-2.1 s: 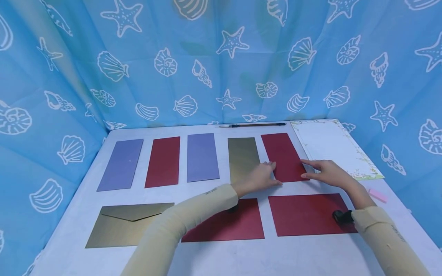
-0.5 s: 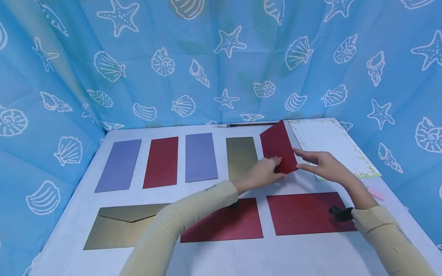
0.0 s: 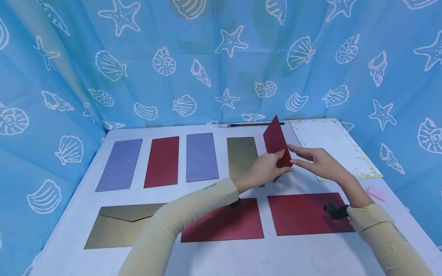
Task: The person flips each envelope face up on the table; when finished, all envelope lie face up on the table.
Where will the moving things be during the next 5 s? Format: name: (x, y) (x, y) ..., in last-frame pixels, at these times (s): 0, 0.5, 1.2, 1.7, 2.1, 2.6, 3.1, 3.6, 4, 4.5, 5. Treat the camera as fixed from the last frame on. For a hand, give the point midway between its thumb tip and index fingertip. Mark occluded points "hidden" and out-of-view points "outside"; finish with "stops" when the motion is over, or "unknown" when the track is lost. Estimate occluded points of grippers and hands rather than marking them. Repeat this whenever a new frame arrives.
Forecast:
red envelope: (278, 144) (276, 146) (282, 145) (279, 150) (276, 151) (278, 154) (281, 156) (282, 158) stops
left hand: (290, 159) (286, 157) (288, 153) (281, 157) (273, 159) (273, 165) (275, 169) (277, 172) (277, 170) (282, 182) (281, 185)
right hand: (291, 154) (290, 151) (287, 150) (284, 154) (283, 162) (285, 165) (289, 166) (292, 168) (294, 168) (298, 173) (299, 178)

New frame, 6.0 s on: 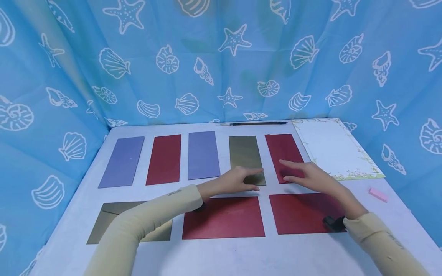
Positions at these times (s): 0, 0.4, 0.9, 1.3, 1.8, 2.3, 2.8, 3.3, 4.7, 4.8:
left hand: (264, 178) (247, 177) (237, 175) (238, 174) (238, 172) (239, 167) (247, 162) (251, 160) (257, 175) (257, 177)
right hand: (283, 170) (272, 170) (259, 174) (258, 176) (258, 177) (257, 176) (252, 174) (254, 148) (257, 155) (257, 158)

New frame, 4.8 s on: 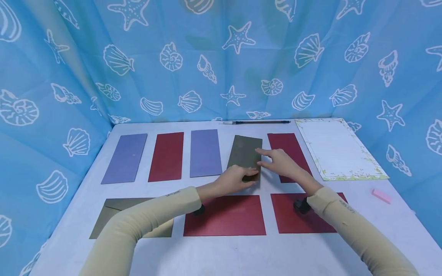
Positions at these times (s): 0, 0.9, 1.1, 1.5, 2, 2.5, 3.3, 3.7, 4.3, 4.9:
left hand: (259, 176) (260, 181) (258, 180) (244, 181) (241, 186) (246, 184) (235, 182) (219, 180) (203, 173) (200, 169)
right hand: (259, 157) (259, 162) (260, 161) (261, 168) (259, 175) (261, 171) (256, 168) (243, 165) (224, 162) (217, 166)

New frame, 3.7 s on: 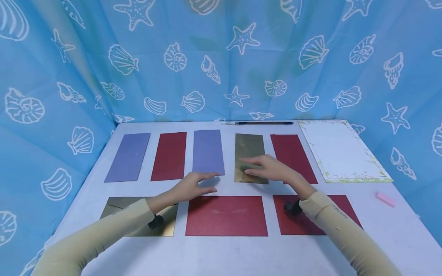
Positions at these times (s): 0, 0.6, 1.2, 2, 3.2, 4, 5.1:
left hand: (222, 180) (205, 173) (202, 169) (199, 160) (208, 156) (211, 156) (217, 166)
right hand: (246, 165) (227, 163) (220, 166) (218, 168) (217, 138) (214, 130) (224, 142)

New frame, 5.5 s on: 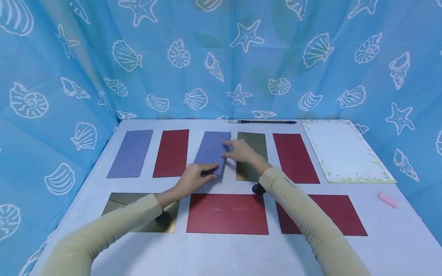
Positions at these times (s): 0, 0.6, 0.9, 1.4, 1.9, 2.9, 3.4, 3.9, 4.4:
left hand: (221, 170) (222, 175) (221, 176) (208, 174) (210, 177) (203, 176) (185, 171) (171, 165) (164, 167)
right hand: (225, 148) (226, 153) (225, 152) (222, 162) (222, 163) (216, 162) (202, 164) (188, 166) (183, 169)

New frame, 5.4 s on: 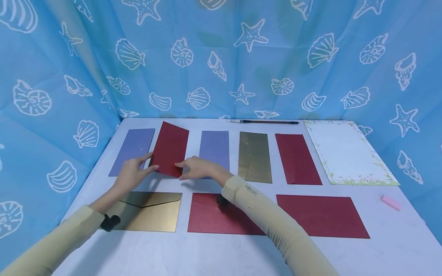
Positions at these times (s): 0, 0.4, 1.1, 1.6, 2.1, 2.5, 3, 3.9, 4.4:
red envelope: (170, 150) (169, 147) (172, 146) (177, 146) (185, 146) (185, 146) (176, 150) (173, 154) (174, 155)
left hand: (162, 159) (163, 155) (168, 153) (178, 154) (187, 162) (187, 163) (180, 168) (177, 172) (177, 175)
right hand: (182, 171) (179, 171) (183, 161) (185, 133) (187, 134) (190, 134) (186, 141) (187, 151) (186, 160)

